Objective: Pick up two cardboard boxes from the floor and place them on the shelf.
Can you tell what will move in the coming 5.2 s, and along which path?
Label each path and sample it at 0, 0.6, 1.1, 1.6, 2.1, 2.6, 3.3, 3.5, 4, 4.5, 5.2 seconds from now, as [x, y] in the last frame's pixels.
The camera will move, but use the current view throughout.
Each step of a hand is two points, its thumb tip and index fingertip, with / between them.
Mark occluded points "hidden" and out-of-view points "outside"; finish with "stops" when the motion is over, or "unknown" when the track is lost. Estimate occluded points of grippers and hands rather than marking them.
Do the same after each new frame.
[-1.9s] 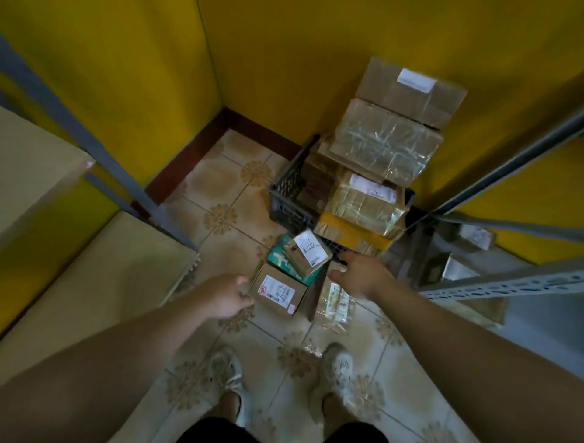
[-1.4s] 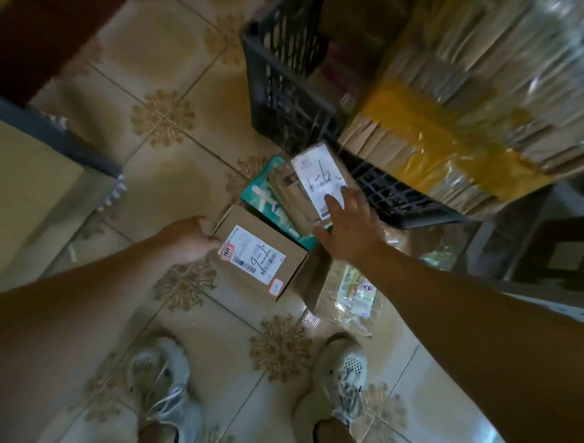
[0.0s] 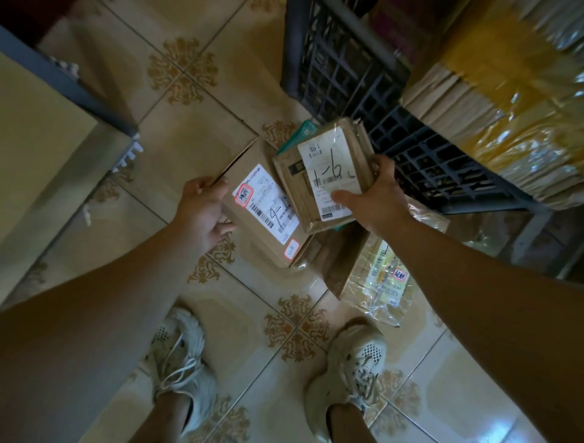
flat brown mailer box with red stickers: [265, 203] [144, 184] hidden hidden hidden hidden hidden hidden hidden hidden outside
squarish taped box with white label: [326, 175] hidden hidden hidden hidden hidden hidden hidden hidden hidden outside
left hand: [231, 183]/[222, 182] outside unknown
right hand: [334, 194]/[367, 160] [559, 156]/[532, 124] unknown

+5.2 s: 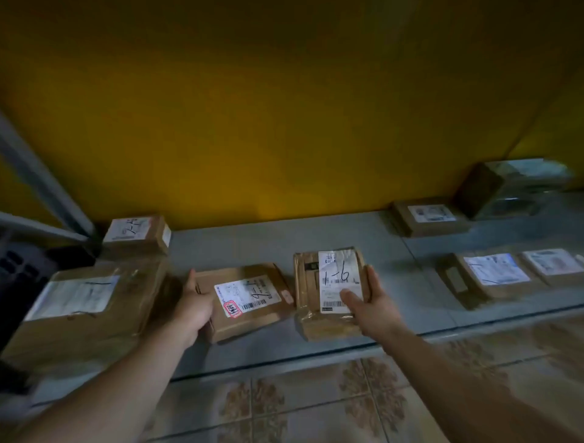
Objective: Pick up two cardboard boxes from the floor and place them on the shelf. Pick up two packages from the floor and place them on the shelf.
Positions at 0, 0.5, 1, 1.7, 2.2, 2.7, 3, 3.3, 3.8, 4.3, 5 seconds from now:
flat brown mailer box with red stickers: [245, 299] [246, 278] [240, 237] stops
squarish taped box with white label: [332, 289] [326, 282] [317, 276] [316, 274] [245, 299] [229, 316] [230, 303] stops
left hand: [212, 293]/[202, 268] [255, 299]/[248, 275] [244, 253]/[244, 236] [240, 248]/[231, 223] [169, 296]/[158, 262] [167, 292]/[158, 261] [167, 291]/[158, 261] [168, 291]/[157, 262] [117, 338]/[116, 294] unknown
right hand: [342, 289]/[366, 262] [323, 280]/[337, 249] [303, 274]/[316, 250] [299, 270]/[315, 251] [240, 299]/[248, 266] [213, 343]/[221, 291] [195, 324]/[220, 278] [196, 325]/[224, 280] [177, 313]/[218, 269] unknown

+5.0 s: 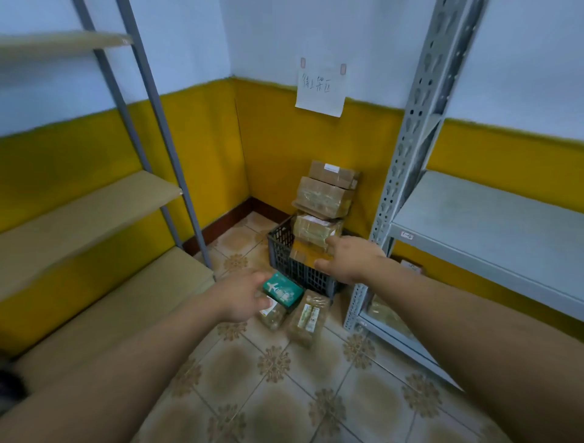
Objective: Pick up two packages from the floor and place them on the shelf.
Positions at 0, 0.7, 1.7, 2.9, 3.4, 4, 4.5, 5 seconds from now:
long taped box with yellow-green label: [308, 318] [308, 318] [309, 313] [269, 235] [291, 192] [381, 326] hidden hidden
left hand: [273, 298]/[270, 270] [237, 272]/[238, 264] [293, 316]/[288, 315] [251, 243]/[252, 223] [268, 216]/[256, 167] [317, 326]/[319, 244] unknown
right hand: [311, 259]/[324, 235] [291, 251]/[307, 252] [314, 309]/[328, 308] [275, 239]/[302, 230] [307, 202]/[350, 179] [406, 353]/[567, 384] unknown

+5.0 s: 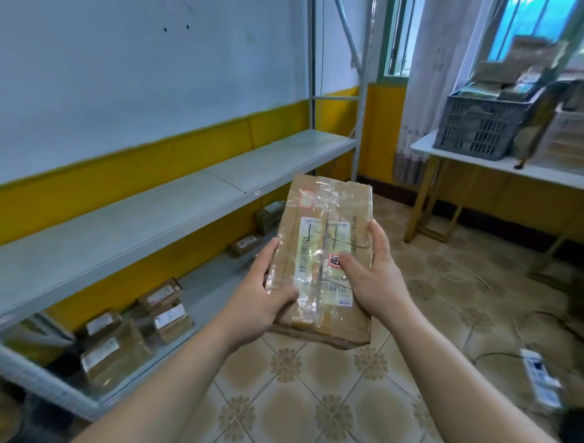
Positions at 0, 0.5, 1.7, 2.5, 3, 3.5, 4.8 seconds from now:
long taped box with yellow-green label: [323, 258] [318, 201] [304, 202] [341, 181] [330, 198] [318, 214] [305, 203]
left hand: [298, 283]/[276, 232] [297, 202]/[284, 175] [295, 198]/[282, 187] [337, 175]/[325, 171] [328, 195]/[319, 192] [314, 212]/[309, 208] [304, 229]/[295, 226]
right hand: [340, 250]/[371, 215] [325, 187]/[350, 165] [309, 188]/[315, 176] [346, 169]/[348, 164] [334, 188]/[334, 185] [323, 208]/[325, 202] [300, 207]/[299, 202]

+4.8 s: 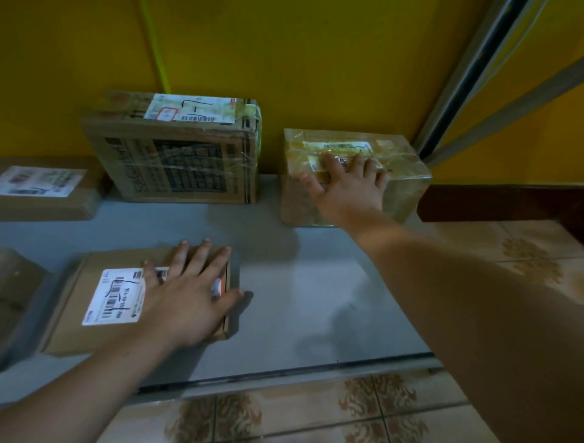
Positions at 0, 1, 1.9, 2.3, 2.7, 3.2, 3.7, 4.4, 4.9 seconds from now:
long taped box with yellow-green label: [351, 175] [353, 160] [353, 160] hidden hidden hidden hidden hidden hidden

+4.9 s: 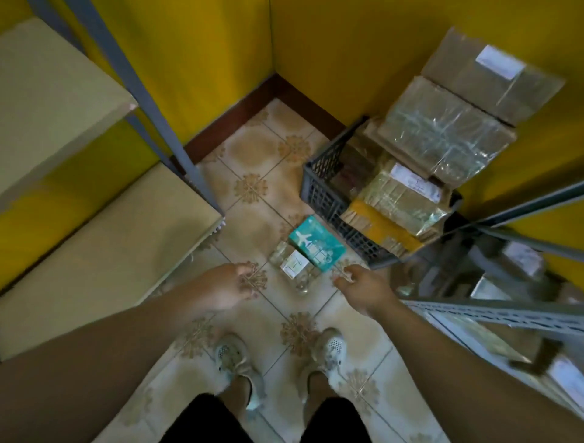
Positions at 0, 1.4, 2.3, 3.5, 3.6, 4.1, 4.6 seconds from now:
small crumpled brown taped parcel: [295, 266] [283, 266] [265, 263] hidden hidden hidden hidden
teal box with airplane print: [317, 242] [318, 264] [305, 263] hidden hidden hidden hidden
left hand: [254, 287]/[253, 264] [284, 270]/[274, 267] [260, 275]/[256, 261] unknown
right hand: [334, 276]/[345, 269] [317, 267]/[328, 264] [300, 266]/[323, 249] unknown

